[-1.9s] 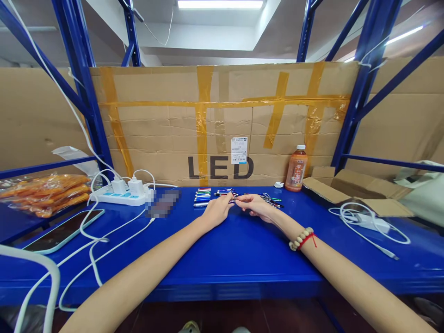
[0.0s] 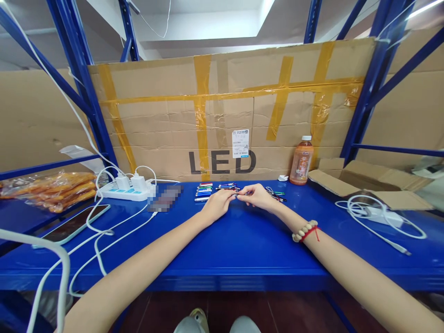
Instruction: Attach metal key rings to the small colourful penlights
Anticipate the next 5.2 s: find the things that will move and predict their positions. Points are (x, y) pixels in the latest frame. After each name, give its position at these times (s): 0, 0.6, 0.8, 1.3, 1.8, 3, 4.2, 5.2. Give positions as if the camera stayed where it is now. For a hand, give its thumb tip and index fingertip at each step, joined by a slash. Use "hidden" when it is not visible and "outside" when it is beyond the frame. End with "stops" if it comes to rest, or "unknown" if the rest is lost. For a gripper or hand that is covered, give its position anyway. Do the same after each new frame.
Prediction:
right hand: (235, 198)/(238, 198) (235, 193)/(237, 197) (235, 194)/(237, 191) (240, 200)/(240, 198) (237, 198)/(241, 199) (243, 203)/(248, 201) (237, 198)/(239, 197) (233, 193)/(236, 197)

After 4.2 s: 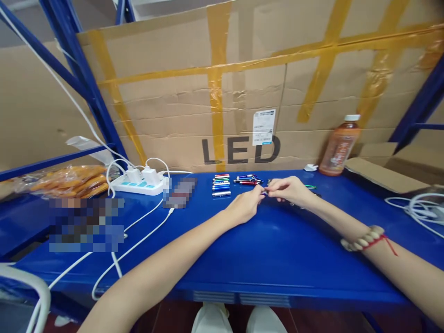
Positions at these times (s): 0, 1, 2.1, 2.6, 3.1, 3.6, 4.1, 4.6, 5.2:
small colourful penlight: (264, 191) (260, 189) (261, 184) (260, 186) (263, 186) (265, 188) (267, 190) (262, 184) (251, 207)
metal key ring: hidden hidden hidden hidden hidden hidden (278, 190) (265, 182) (254, 210)
left hand: (263, 197)/(264, 198) (259, 192)/(263, 191) (261, 191)/(265, 179) (261, 190)/(264, 185) (263, 190)/(266, 185) (265, 193)/(268, 187) (266, 193)/(270, 188) (263, 191)/(264, 185) (255, 209)/(252, 203)
right hand: (266, 195)/(266, 194) (262, 190)/(262, 193) (265, 186)/(259, 185) (266, 188)/(260, 182) (271, 176)/(267, 177) (297, 188)/(288, 185) (283, 192)/(280, 189) (269, 184)/(272, 181) (256, 214)/(257, 208)

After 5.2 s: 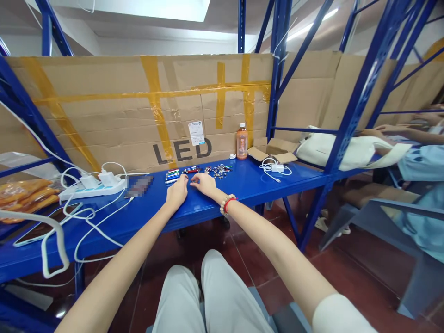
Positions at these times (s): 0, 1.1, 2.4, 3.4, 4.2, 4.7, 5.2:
small colourful penlight: (187, 180) (194, 184) (194, 184) (194, 185) (194, 190) stops
metal key ring: (190, 182) (196, 183) (196, 183) (196, 184) (195, 190) stops
left hand: (188, 180)/(188, 178) (194, 185)/(197, 183) (192, 184)/(196, 185) (194, 187)/(197, 185) (194, 192)/(196, 193) stops
right hand: (191, 184)/(192, 181) (197, 184)/(192, 181) (196, 184)/(194, 182) (195, 186)/(194, 183) (195, 193)/(195, 190) (194, 193)/(198, 191) (193, 194)/(199, 194)

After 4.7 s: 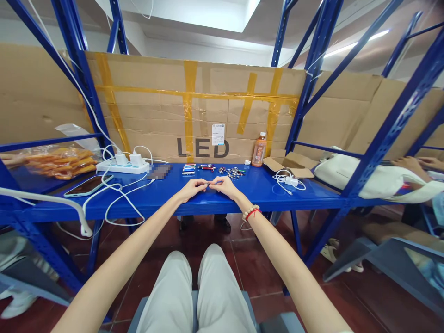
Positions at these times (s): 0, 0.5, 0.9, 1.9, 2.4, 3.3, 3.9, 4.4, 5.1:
right hand: (208, 186)/(211, 186) (207, 187)/(211, 188) (207, 186)/(211, 189) (209, 177)/(211, 186) (209, 177)/(212, 185) (209, 181)/(210, 182) (208, 185)/(207, 181) stops

